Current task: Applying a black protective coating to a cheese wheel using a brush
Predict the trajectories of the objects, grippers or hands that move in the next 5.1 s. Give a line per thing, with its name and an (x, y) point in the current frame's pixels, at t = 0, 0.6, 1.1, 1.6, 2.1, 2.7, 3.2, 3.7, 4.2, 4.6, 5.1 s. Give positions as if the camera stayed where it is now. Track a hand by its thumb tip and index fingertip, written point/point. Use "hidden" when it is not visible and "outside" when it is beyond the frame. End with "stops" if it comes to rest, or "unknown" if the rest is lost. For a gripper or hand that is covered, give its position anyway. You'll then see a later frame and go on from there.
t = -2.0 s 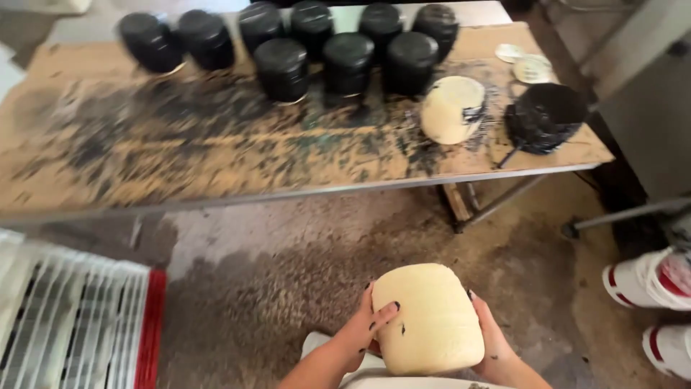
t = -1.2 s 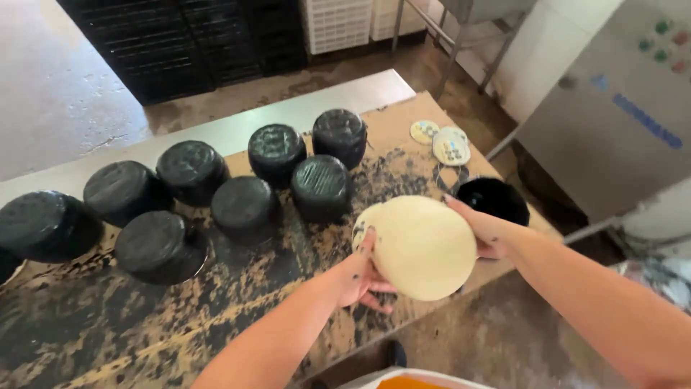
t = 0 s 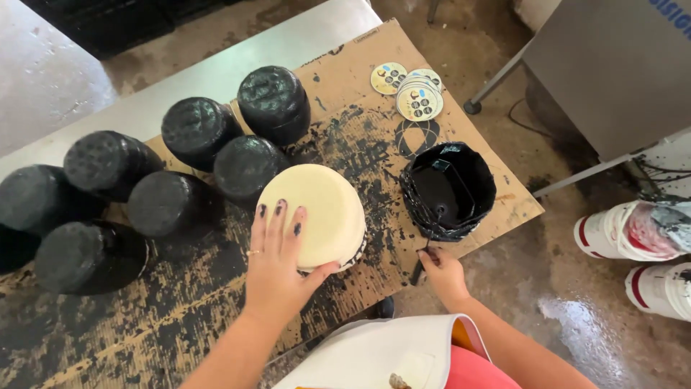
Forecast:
small black paint roller: (424, 249) (463, 197) (449, 194) (455, 210) (444, 207) (441, 208) (439, 207) (435, 203) (460, 188) (370, 186) (381, 236)
left hand: (336, 271)/(307, 214) (347, 255)/(305, 212) (345, 256)/(303, 213) (348, 256)/(305, 213) (348, 257)/(307, 213) (349, 259)/(308, 214) (350, 261)/(308, 217) (350, 264)/(309, 217) (354, 257)/(306, 215) (348, 260)/(301, 217) (270, 325)/(241, 279)
right hand: (423, 256)/(425, 261) (478, 194)/(476, 194) (474, 196)/(486, 198) (474, 215)/(472, 217) (459, 209)/(461, 212) (458, 213)/(458, 217) (456, 211)/(456, 215) (455, 208)/(452, 212) (487, 212)/(479, 204) (411, 216)/(406, 202) (399, 282)/(396, 274)

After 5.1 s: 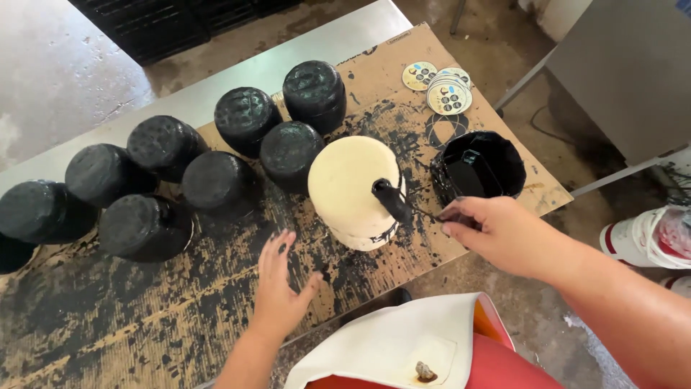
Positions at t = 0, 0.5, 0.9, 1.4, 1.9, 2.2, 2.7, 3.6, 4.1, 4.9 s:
small black paint roller: (415, 211) (327, 222) (421, 228) (411, 185) (418, 169) (417, 203) (426, 187) (410, 176) (410, 173) (418, 189)
left hand: (322, 270)/(295, 232) (292, 309)/(281, 273) (286, 320)/(282, 282) (292, 325)/(289, 288) (313, 302)/(302, 269) (324, 249)/(311, 212) (375, 171)/(369, 130) (376, 165)/(354, 130) (374, 160)/(346, 131) (378, 154)/(346, 133)
right hand: (447, 227)/(441, 224) (359, 247)/(359, 243) (435, 265)/(434, 252) (418, 222)/(420, 215) (433, 205)/(429, 192) (445, 224)/(436, 213) (446, 207)/(439, 198) (435, 197)/(426, 192) (432, 194)/(424, 190) (441, 211)/(430, 207)

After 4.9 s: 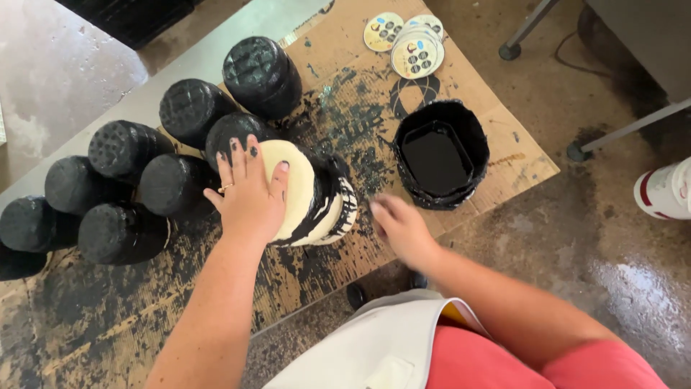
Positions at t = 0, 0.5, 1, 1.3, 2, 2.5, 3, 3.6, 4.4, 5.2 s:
small black paint roller: (352, 188) (355, 188) (347, 180) (360, 212) (337, 169) (348, 182) (343, 182) (354, 221) (327, 174) (353, 206)
left hand: (285, 163)/(254, 139) (285, 169)/(264, 120) (282, 169)/(254, 134) (280, 167)/(253, 137) (275, 165)/(241, 143) (296, 191)/(275, 135) (298, 174)/(260, 138) (290, 165)/(253, 141) (257, 167)/(227, 141) (288, 174)/(269, 129)
right hand: (377, 212)/(368, 206) (376, 209)/(368, 205) (372, 198)/(364, 194) (382, 218)/(375, 213) (362, 195)/(358, 188) (372, 205)/(366, 198) (365, 199)/(359, 194) (370, 236)/(366, 242) (353, 214)/(347, 206) (374, 231)/(367, 225)

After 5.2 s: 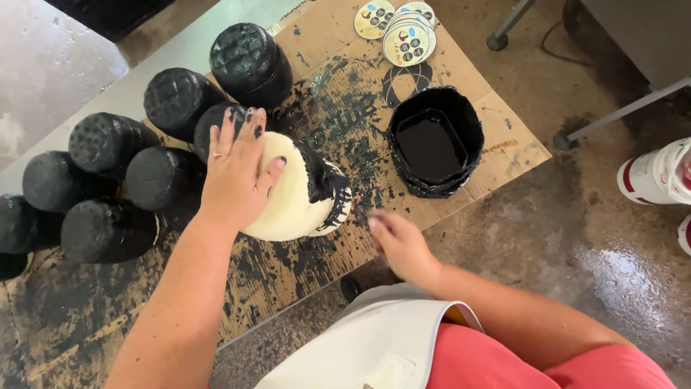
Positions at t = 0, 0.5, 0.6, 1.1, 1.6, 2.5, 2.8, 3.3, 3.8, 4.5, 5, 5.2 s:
pale yellow cheese wheel: (279, 187) (284, 186) (285, 186) (278, 188) (274, 187) (269, 187) (264, 185) (265, 184) (265, 188) (261, 187) (266, 188) (267, 190)
small black paint roller: (349, 196) (352, 197) (347, 179) (334, 170) (332, 169) (315, 153) (329, 199) (336, 181) (339, 173) (332, 215) (342, 215) (336, 188)
left hand: (283, 162)/(263, 115) (284, 159)/(263, 115) (285, 159)/(263, 117) (263, 149)/(227, 124) (258, 152)/(226, 121) (254, 157)/(223, 122) (244, 163)/(222, 122) (251, 160)/(229, 119) (252, 162)/(232, 121) (249, 167)/(229, 125) (260, 172)/(265, 129) (274, 184)/(279, 139)
right hand: (370, 220)/(363, 215) (374, 218)/(364, 214) (369, 200)/(361, 195) (357, 187)/(350, 184) (356, 188)/(350, 185) (340, 189)/(334, 185) (350, 230)/(344, 225) (355, 215)/(355, 211) (359, 202)/(357, 200) (349, 244)/(342, 239) (358, 229)/(350, 243) (353, 205)/(352, 233)

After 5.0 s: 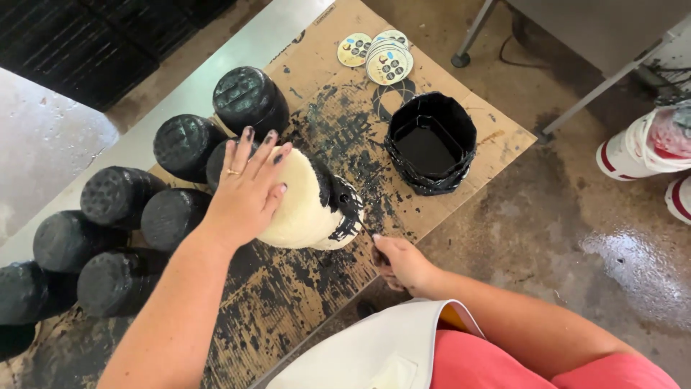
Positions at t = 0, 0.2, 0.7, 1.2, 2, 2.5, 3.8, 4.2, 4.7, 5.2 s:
small black paint roller: (360, 218) (352, 191) (353, 187) (348, 178) (358, 210) (358, 205) (365, 217) (366, 201) (359, 162) (338, 162)
left hand: (282, 184)/(283, 142) (296, 192)/(297, 150) (314, 183)/(297, 143) (307, 171)/(278, 144) (289, 172)/(268, 145) (285, 173)/(259, 143) (284, 175)/(266, 144) (300, 176)/(291, 137) (303, 163)/(286, 136) (297, 161)/(266, 137)
right hand: (378, 228)/(372, 244) (369, 205)/(373, 231) (369, 200)/(373, 223) (364, 192)/(375, 218) (375, 227)/(383, 255) (375, 234)/(373, 248) (381, 224)/(390, 252) (377, 213)/(384, 238) (381, 179)/(389, 206) (360, 188)/(370, 217)

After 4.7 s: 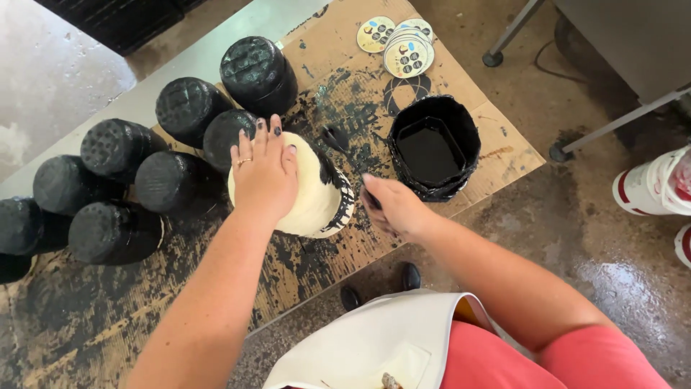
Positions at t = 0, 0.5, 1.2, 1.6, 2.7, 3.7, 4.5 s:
small black paint roller: (349, 159) (326, 156) (355, 199) (355, 191) (436, 146) (450, 143) (438, 158)
left hand: (293, 151)/(280, 120) (286, 148)/(259, 117) stops
right hand: (368, 180)/(371, 209) (344, 186)/(348, 218) (367, 210)/(373, 240) (369, 206)/(374, 231) (458, 153)/(459, 145) (478, 153)/(471, 147) (458, 168)/(452, 161)

